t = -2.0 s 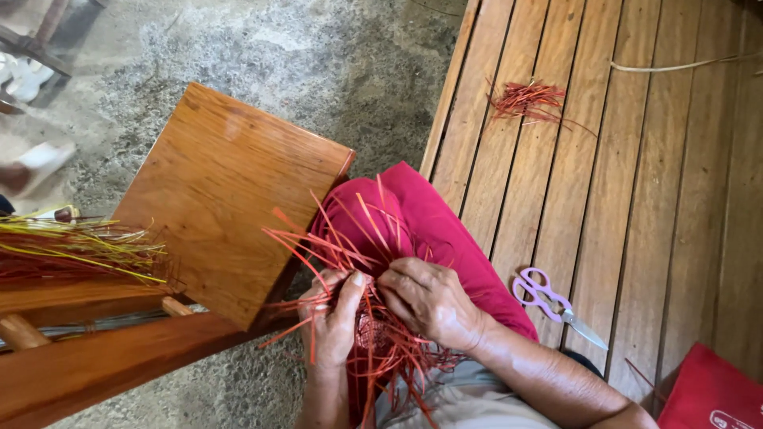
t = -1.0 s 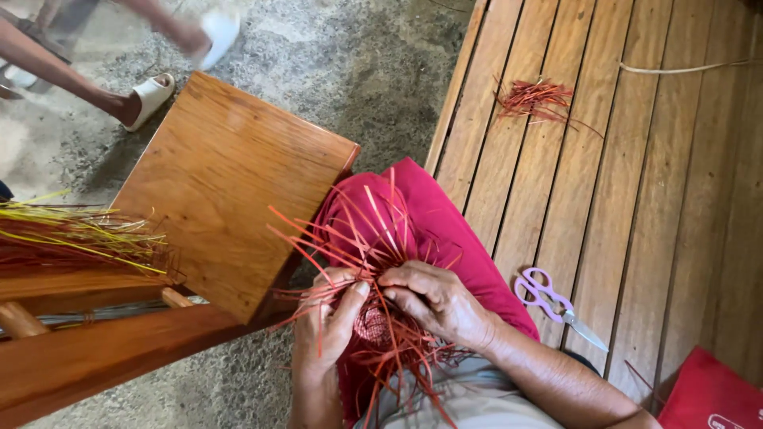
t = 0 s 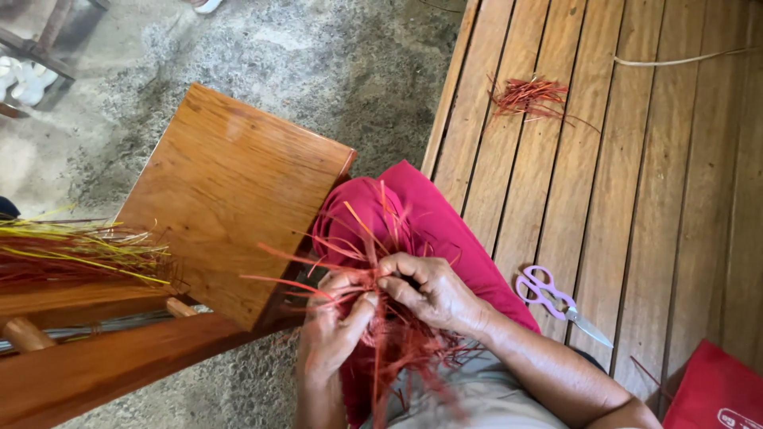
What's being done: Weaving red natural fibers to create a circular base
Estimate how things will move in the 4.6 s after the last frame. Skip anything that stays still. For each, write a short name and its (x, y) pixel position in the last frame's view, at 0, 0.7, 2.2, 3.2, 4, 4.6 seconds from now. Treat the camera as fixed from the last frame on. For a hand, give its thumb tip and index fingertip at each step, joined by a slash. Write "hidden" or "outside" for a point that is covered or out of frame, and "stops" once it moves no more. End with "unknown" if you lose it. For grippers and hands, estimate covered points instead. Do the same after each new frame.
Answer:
left hand: (372, 300)/(371, 283) (367, 299)/(366, 284) (380, 296)/(371, 283) (359, 282)/(366, 284) (358, 291)/(363, 280) (357, 294)/(359, 277)
right hand: (388, 284)/(383, 283) (390, 280)/(387, 281) (397, 291)/(387, 282) (389, 295)/(386, 289) (395, 299)/(396, 296) (392, 289)/(381, 277)

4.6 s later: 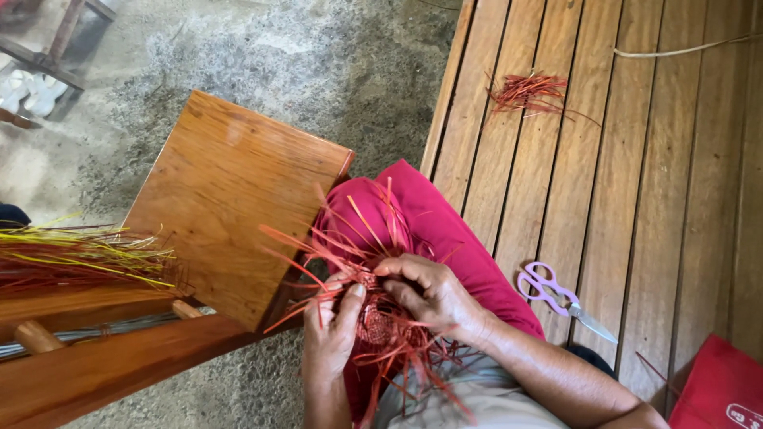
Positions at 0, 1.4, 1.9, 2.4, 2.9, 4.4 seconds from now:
left hand: (358, 294)/(360, 277) (348, 286)/(350, 274) (355, 289)/(354, 279) (363, 286)/(362, 277) (356, 285)/(359, 277) (321, 270)/(327, 263)
right hand: (391, 288)/(380, 276) (387, 302)/(376, 290) (390, 299)/(376, 283) (379, 289)/(375, 281) (401, 316)/(391, 305) (389, 336)/(372, 316)

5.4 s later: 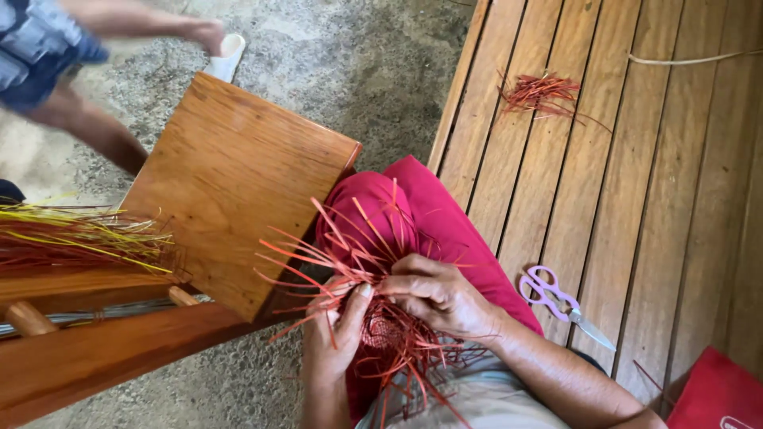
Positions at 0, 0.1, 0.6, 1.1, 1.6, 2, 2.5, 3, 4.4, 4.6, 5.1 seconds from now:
right hand: (401, 301)/(383, 290) (399, 298)/(378, 292) (386, 291)/(374, 281) (390, 287)/(373, 276) (393, 281)/(384, 278) (390, 286)/(377, 281) (392, 288)/(379, 279) (384, 286)/(375, 282) (393, 281)/(378, 280) (380, 289)/(370, 277) (407, 314)/(391, 310)

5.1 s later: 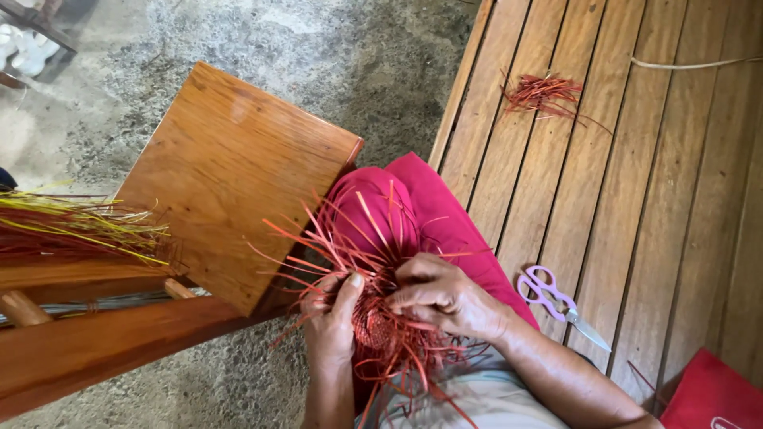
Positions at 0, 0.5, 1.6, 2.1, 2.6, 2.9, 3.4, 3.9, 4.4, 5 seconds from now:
left hand: (353, 281)/(361, 276) (367, 292)/(369, 284) (354, 280)/(364, 277) (374, 296)/(374, 291) (376, 292)/(377, 286) (375, 293)/(373, 284) (364, 288)/(366, 280) (378, 294)/(376, 290) (370, 294)/(366, 279) (369, 292)/(369, 280)
right hand: (406, 311)/(391, 307) (404, 327)/(388, 309) (394, 311)/(389, 297) (395, 297)/(388, 287) (399, 285)/(389, 281) (391, 282)/(388, 276) (401, 302)/(392, 296) (423, 295)/(398, 282) (398, 315)/(390, 304) (400, 293)/(384, 279)

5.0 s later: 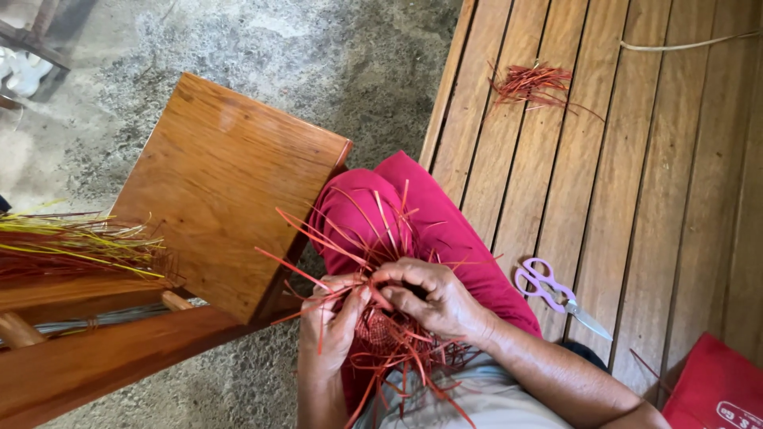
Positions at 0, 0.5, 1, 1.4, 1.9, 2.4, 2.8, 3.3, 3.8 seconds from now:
right hand: (394, 295)/(377, 282) (392, 286)/(383, 281) (396, 310)/(385, 300) (398, 321)/(383, 307) (389, 333)/(378, 323) (393, 320)/(382, 311) (389, 307)/(375, 283) (391, 304)/(373, 278) (393, 304)/(370, 283)

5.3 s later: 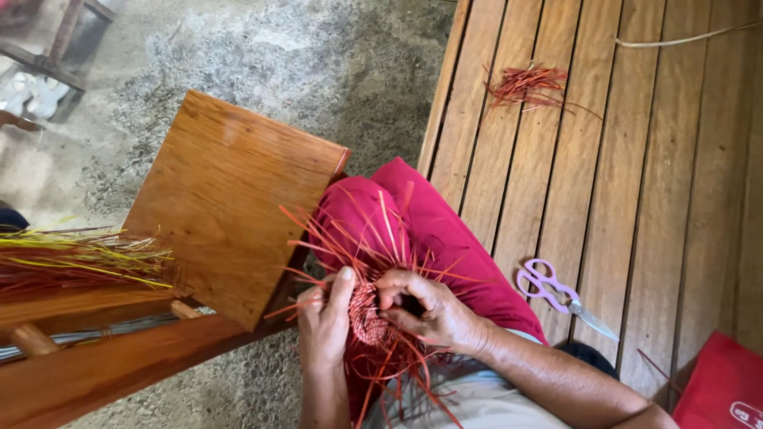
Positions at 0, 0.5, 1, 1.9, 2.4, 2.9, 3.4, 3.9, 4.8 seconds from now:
red woven fiber basket piece: (372, 312) (376, 318) (381, 318) (386, 324) (386, 319) (384, 319) (387, 316) (389, 317) (391, 320)
left hand: (345, 273)/(352, 305) (356, 294)/(359, 282) (365, 295)/(357, 282) (377, 299)/(372, 282) (377, 299)/(372, 277) (377, 293)/(367, 265) (375, 289)/(369, 277) (380, 295)/(372, 283) (384, 301)/(377, 286)
right hand: (391, 316)/(379, 284) (399, 306)/(392, 284) (391, 296)/(396, 289) (399, 297)/(393, 276) (403, 284)/(394, 277) (398, 288)/(393, 279) (402, 279)/(399, 279) (403, 282)/(396, 280) (397, 290)/(391, 283)

